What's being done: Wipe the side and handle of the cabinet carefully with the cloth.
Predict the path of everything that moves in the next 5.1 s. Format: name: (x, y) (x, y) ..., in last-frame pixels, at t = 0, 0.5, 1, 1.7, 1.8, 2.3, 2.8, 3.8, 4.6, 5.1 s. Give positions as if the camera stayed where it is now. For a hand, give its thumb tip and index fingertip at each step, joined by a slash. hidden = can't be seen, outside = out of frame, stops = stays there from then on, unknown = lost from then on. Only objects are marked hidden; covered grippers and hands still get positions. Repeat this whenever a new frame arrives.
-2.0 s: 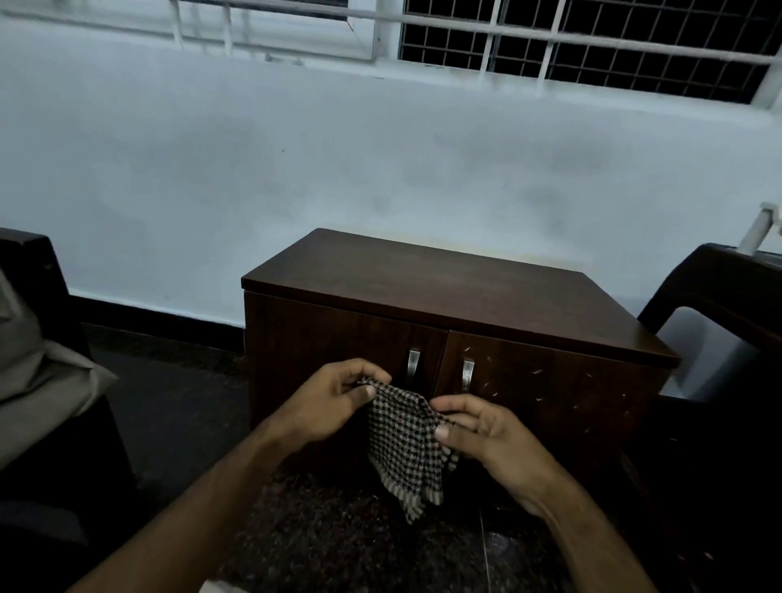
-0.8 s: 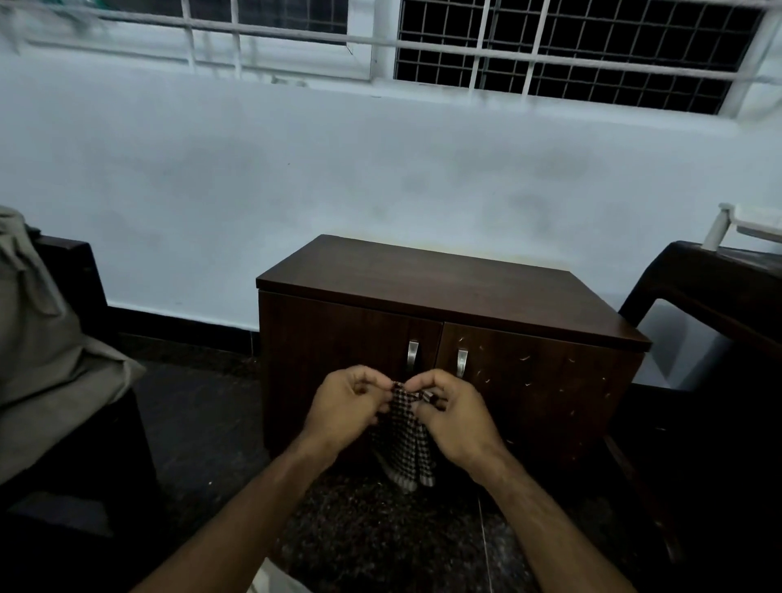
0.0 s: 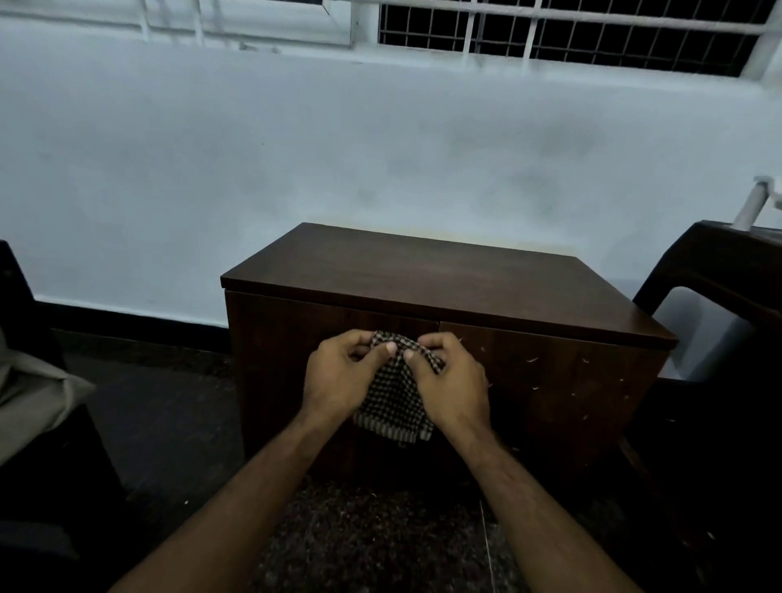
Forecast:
black and white checkered cloth: (393, 391) (395, 422) (401, 420) (393, 418) (401, 434) (452, 385) (497, 393) (465, 408) (460, 404) (449, 418)
left hand: (391, 343)/(385, 343) (393, 379)/(384, 381) (395, 374)/(385, 377) (394, 388)/(382, 390) (399, 403)/(388, 397) (442, 345)/(430, 353) (486, 340)/(473, 340) (465, 372)/(452, 376) (446, 369)/(433, 370) (436, 383)/(426, 385)
right hand: (410, 347)/(419, 341) (407, 380)/(413, 382) (408, 371)/(415, 373) (405, 390)/(414, 392) (415, 401)/(422, 404) (456, 337)/(469, 340) (507, 341)/(525, 351) (480, 369)/(490, 380) (466, 361)/(474, 366) (461, 392)/(468, 393)

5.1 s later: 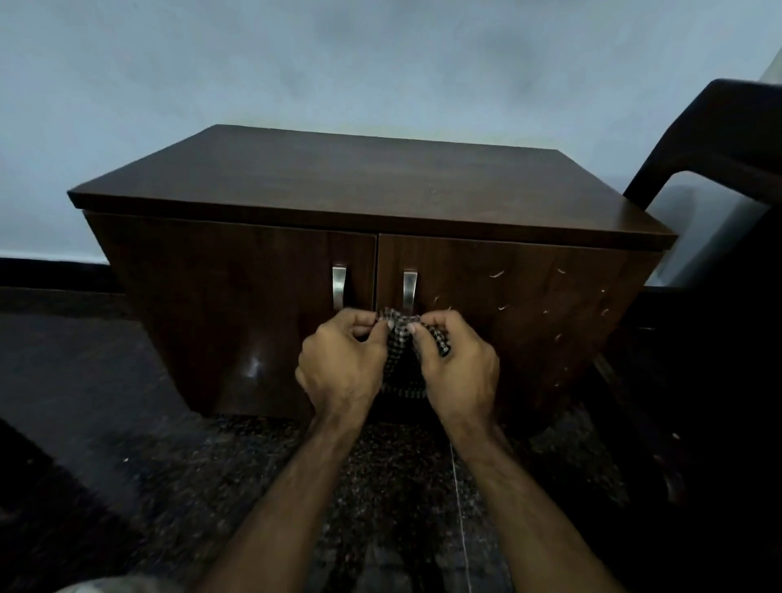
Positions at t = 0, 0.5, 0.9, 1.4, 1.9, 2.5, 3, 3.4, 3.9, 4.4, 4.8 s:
black and white checkered cloth: (401, 351) (395, 357) (373, 342) (382, 355) (409, 373) (414, 347) (423, 323) (420, 325) (418, 311) (411, 320) (408, 344)
left hand: (384, 312)/(374, 314) (379, 317)/(369, 327) (360, 309)/(352, 324) (371, 320)/(361, 331) (397, 353)/(390, 355) (404, 345)/(395, 340) (411, 332)/(400, 328) (415, 326)/(401, 324) (406, 312)/(395, 309) (395, 303)/(386, 299) (386, 325)/(381, 320)
right hand: (413, 320)/(423, 320) (410, 321)/(422, 328) (392, 309)/(406, 329) (401, 317)/(418, 337) (423, 368)/(439, 381) (435, 325)/(452, 337) (445, 298)/(460, 307) (435, 298)/(449, 306) (433, 278)/(446, 285) (428, 284)/(434, 278) (425, 327)/(446, 318)

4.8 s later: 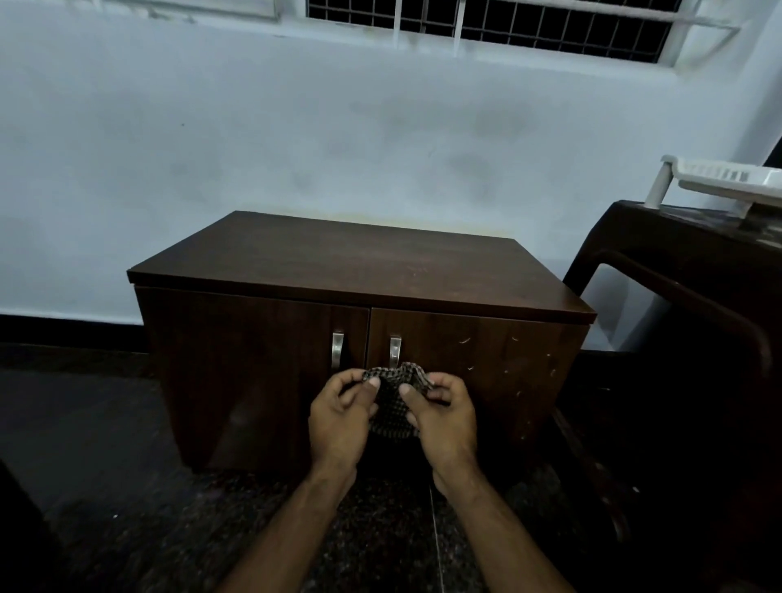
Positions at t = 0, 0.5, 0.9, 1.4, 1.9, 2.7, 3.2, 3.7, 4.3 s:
black and white checkered cloth: (392, 399) (385, 444) (395, 467) (420, 479) (454, 487) (487, 480) (542, 370) (554, 357) (511, 377)
left hand: (375, 382)/(370, 378) (379, 452)/(374, 446) (385, 470)/(380, 465) (406, 474)/(403, 465) (442, 481)/(438, 473) (477, 473)/(472, 469) (527, 364)/(520, 353) (533, 348)/(530, 336) (494, 364)/(489, 352)
right hand: (407, 385)/(424, 377) (390, 452)/(395, 444) (406, 470)/(412, 464) (436, 469)/(441, 467) (466, 479)/(472, 470) (503, 473)/(511, 462) (570, 354)/(577, 343) (580, 336)/(592, 327) (538, 356)/(550, 348)

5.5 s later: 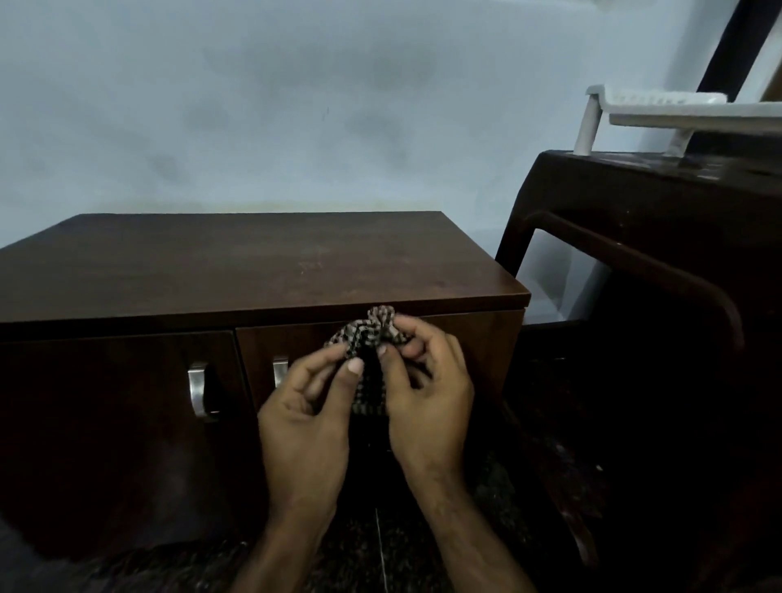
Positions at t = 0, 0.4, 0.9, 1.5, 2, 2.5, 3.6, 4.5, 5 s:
black and white checkered cloth: (369, 352) (373, 384) (384, 477) (359, 455) (404, 432) (460, 417) (308, 509) (316, 433) (302, 444)
left hand: (351, 366)/(343, 347) (347, 388)/(346, 373) (360, 472)/(364, 465) (331, 458)/(332, 448) (380, 425)/(380, 416) (439, 413)/(440, 404) (272, 491)/(274, 480) (266, 432)/(265, 410) (256, 389)/(259, 356)
right hand: (389, 346)/(393, 320) (395, 370)/(396, 360) (404, 465)/(410, 462) (382, 441)/(378, 431) (430, 416)/(428, 404) (486, 411)/(491, 399) (342, 499)/(346, 492) (320, 371)/(329, 367) (296, 383)/(296, 367)

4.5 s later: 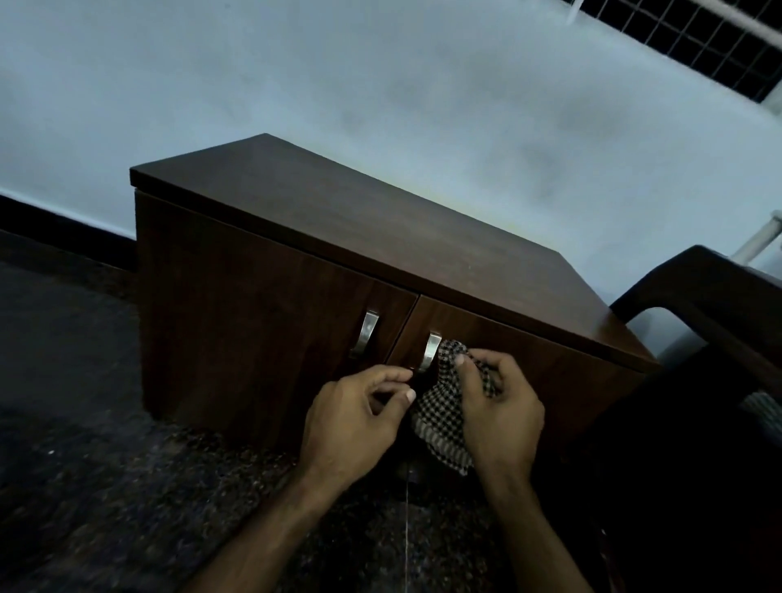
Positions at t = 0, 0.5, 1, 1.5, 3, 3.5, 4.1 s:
black and white checkered cloth: (445, 406) (428, 410) (429, 402) (433, 390) (427, 408) (427, 384) (428, 408)
left hand: (413, 389)/(412, 370) (420, 352)/(427, 325) (409, 359)/(409, 349) (398, 368)/(394, 361) (405, 361)/(402, 356) (399, 378)/(393, 359) (404, 369)/(400, 361)
right hand: (467, 358)/(471, 357) (441, 359)/(438, 344) (422, 389)/(440, 351) (441, 396)/(445, 351) (435, 414)/(438, 386) (416, 389)/(438, 350) (438, 401)/(445, 379)

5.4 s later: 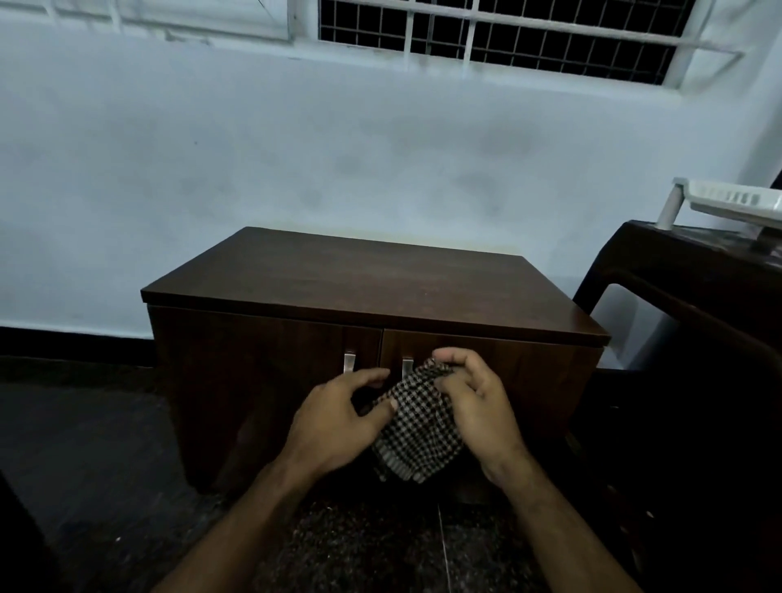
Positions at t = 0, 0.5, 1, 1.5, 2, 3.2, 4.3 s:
black and white checkered cloth: (419, 422) (408, 396) (409, 410) (408, 421) (408, 426) (397, 417) (339, 397)
left hand: (394, 396)/(392, 370) (399, 357)/(385, 350) (399, 366)/(386, 364) (395, 377)/(385, 377) (394, 388)/(387, 388) (384, 376)/(373, 374) (320, 357)/(312, 352)
right hand: (440, 377)/(431, 358) (412, 361)/(418, 370) (406, 373)/(412, 387) (406, 381)/(409, 383) (404, 394)/(408, 399) (403, 373)/(412, 395) (356, 358)/(373, 385)

